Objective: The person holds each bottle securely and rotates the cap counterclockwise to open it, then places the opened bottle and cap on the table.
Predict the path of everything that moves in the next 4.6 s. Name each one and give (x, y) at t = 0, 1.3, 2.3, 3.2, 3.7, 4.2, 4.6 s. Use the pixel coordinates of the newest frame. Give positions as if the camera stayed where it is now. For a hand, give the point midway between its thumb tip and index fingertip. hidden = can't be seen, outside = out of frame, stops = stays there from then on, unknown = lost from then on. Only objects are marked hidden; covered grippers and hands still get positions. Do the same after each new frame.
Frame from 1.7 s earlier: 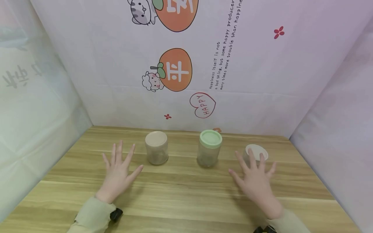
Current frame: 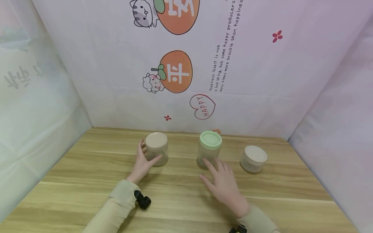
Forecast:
clear plastic jar: (157, 154) (158, 155) (162, 166) (166, 171) (168, 173) stops
beige screw lid: (156, 140) (157, 141) (164, 153) (176, 168) (180, 171) stops
left hand: (155, 147) (158, 147) (166, 158) (174, 169) (176, 172) stops
right hand: (205, 167) (188, 162) (181, 160) (184, 161) (182, 165) (180, 167) (180, 168)

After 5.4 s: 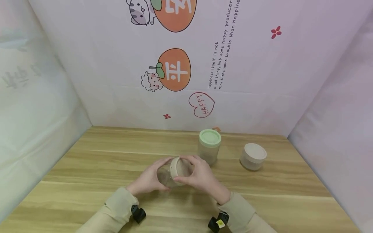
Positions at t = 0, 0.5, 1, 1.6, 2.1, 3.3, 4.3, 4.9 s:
beige screw lid: (180, 170) (180, 170) (180, 171) (180, 171) (181, 172) (182, 174) (182, 177) (185, 178)
right hand: (181, 169) (181, 168) (182, 170) (181, 171) (182, 173) (184, 180) (186, 185) (184, 185)

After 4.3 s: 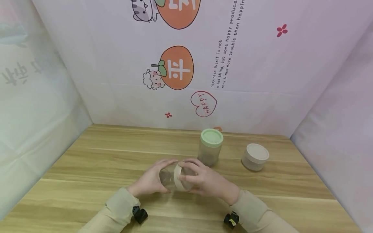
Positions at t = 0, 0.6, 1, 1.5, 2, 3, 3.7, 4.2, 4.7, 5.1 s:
right hand: (187, 185) (186, 185) (190, 172) (188, 172) (187, 172) (185, 175) (185, 181) (187, 184) (189, 184) (188, 172)

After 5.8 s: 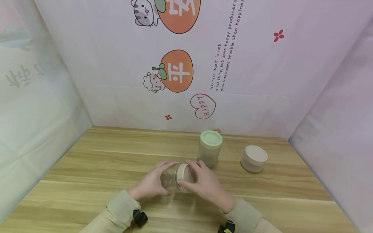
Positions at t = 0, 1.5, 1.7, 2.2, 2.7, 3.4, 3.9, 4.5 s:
left hand: (179, 178) (178, 178) (178, 178) (178, 179) (178, 178) (176, 176) (176, 175) (172, 173)
right hand: (185, 172) (183, 180) (183, 180) (184, 183) (184, 183) (184, 182) (188, 179) (193, 182)

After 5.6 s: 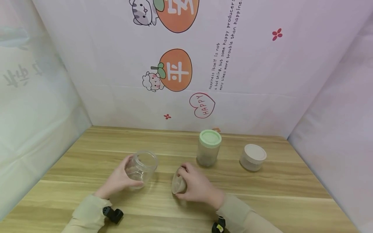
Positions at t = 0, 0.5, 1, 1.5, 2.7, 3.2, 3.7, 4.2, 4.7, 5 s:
clear plastic jar: (141, 168) (138, 168) (134, 166) (131, 164) (139, 153) (153, 148) (159, 149) (159, 148) (160, 149) (161, 150)
beige screw lid: (179, 182) (173, 183) (165, 185) (160, 183) (156, 183) stops
left hand: (143, 168) (141, 168) (136, 168) (134, 164) (143, 155) (156, 149) (163, 148) stops
right hand: (180, 186) (178, 188) (170, 190) (162, 187) (163, 181) (184, 178) (201, 175) (210, 175) (214, 174) (215, 174)

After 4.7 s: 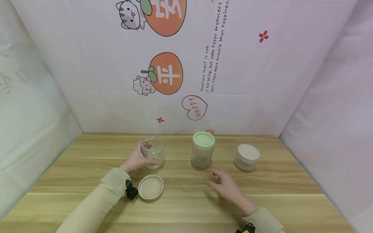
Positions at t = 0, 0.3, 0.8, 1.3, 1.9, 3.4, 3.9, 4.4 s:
left hand: (156, 152) (157, 152) (157, 151) (153, 147) (149, 148) (149, 164) (153, 166) (156, 165)
right hand: (208, 176) (209, 175) (210, 174) (213, 170) (216, 161) (207, 150) (205, 151) (202, 153)

